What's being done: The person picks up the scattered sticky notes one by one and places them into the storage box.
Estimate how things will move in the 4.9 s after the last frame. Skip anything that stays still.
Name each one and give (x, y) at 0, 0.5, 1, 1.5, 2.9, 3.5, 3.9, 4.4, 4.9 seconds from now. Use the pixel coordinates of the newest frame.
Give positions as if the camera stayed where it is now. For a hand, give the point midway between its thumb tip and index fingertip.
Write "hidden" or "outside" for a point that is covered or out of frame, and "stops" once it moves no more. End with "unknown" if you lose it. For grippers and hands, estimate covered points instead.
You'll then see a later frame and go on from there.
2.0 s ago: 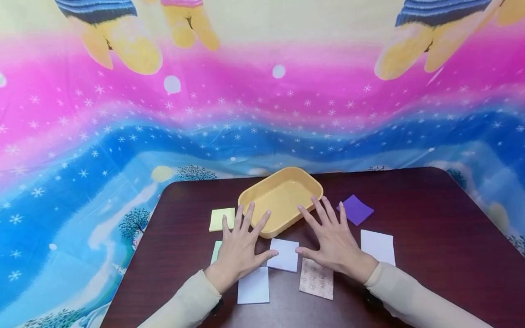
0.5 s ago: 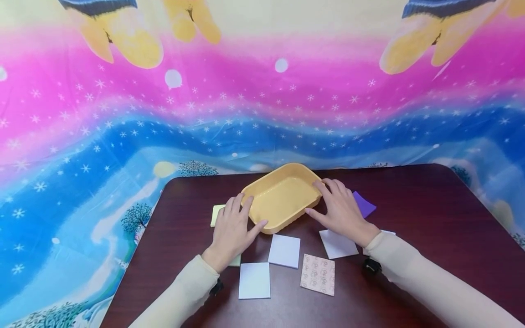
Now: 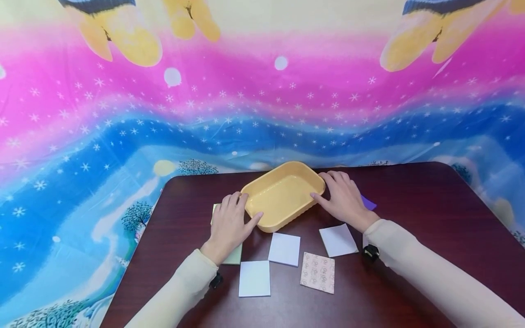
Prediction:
left hand: (256, 205) (250, 205) (246, 213) (248, 214) (247, 212) (246, 210) (246, 208) stops
right hand: (319, 185) (323, 178) (322, 177) (323, 179) (327, 185) (328, 186) (329, 186) (330, 190) (332, 195)

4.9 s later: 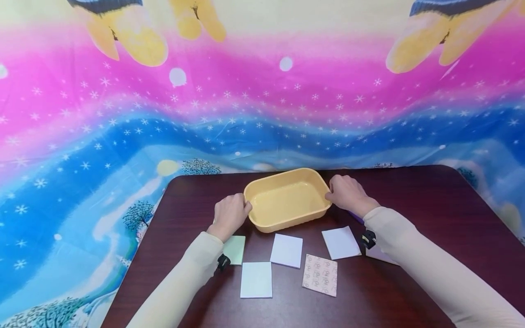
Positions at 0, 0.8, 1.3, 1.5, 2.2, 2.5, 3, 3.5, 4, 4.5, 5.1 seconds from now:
left hand: (247, 206) (246, 203) (247, 201) (247, 200) (247, 198) (247, 198) (248, 197) (248, 194) (251, 189) (258, 190) (265, 194)
right hand: (335, 197) (336, 204) (335, 207) (335, 208) (335, 211) (334, 212) (334, 211) (329, 204) (326, 191) (319, 192) (311, 199)

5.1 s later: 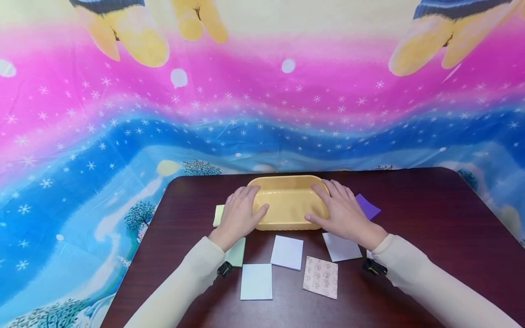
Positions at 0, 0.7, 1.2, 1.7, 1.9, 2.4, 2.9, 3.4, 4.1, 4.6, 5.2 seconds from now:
left hand: (266, 196) (271, 202) (277, 207) (280, 213) (280, 214) (285, 216) (291, 217) (298, 220) (304, 219) (311, 219) (319, 221)
right hand: (312, 201) (308, 210) (308, 216) (309, 219) (309, 221) (314, 219) (320, 215) (328, 213) (338, 205) (345, 202) (351, 201)

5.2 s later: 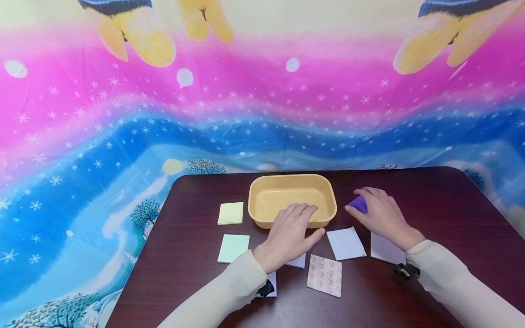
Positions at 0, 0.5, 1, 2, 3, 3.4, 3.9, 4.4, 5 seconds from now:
left hand: (323, 219) (331, 221) (337, 222) (346, 228) (348, 231) (348, 231) (350, 231) (350, 230) (352, 227)
right hand: (355, 200) (358, 200) (362, 200) (369, 205) (370, 207) (370, 208) (372, 203) (371, 198) (370, 196)

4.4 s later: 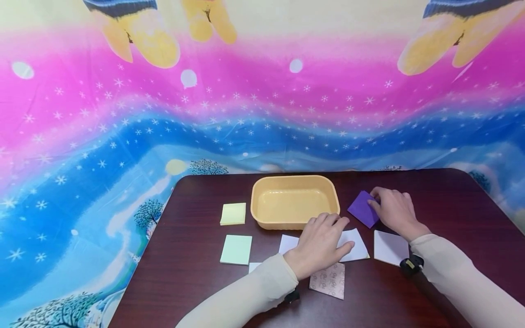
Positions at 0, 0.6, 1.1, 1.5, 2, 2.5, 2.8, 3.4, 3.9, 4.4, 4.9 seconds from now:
dark purple sticky note pad: (366, 209) (367, 207) (367, 207) (366, 205) (365, 204) (364, 204) (364, 203) (360, 201) (353, 199) (349, 198) (344, 198)
left hand: (354, 232) (355, 228) (354, 224) (351, 218) (351, 217) (349, 215) (348, 214) (348, 210) (340, 208) (334, 205) (328, 203)
right hand: (374, 199) (373, 198) (372, 198) (371, 198) (372, 197) (371, 196) (370, 195) (367, 195) (358, 194) (355, 193) (350, 192)

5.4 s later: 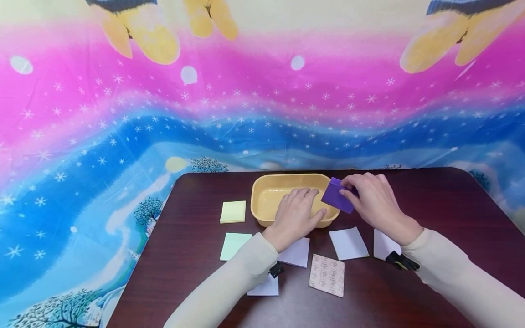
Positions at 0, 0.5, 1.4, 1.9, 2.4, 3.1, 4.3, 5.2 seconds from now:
dark purple sticky note pad: (340, 196) (335, 196) (325, 196) (320, 198) (318, 202) (316, 206) (311, 209) (309, 210)
left hand: (325, 200) (321, 199) (313, 199) (309, 198) unknown
right hand: (344, 190) (340, 189) (329, 190) (322, 192) (318, 195) (316, 200) (311, 202) (308, 201)

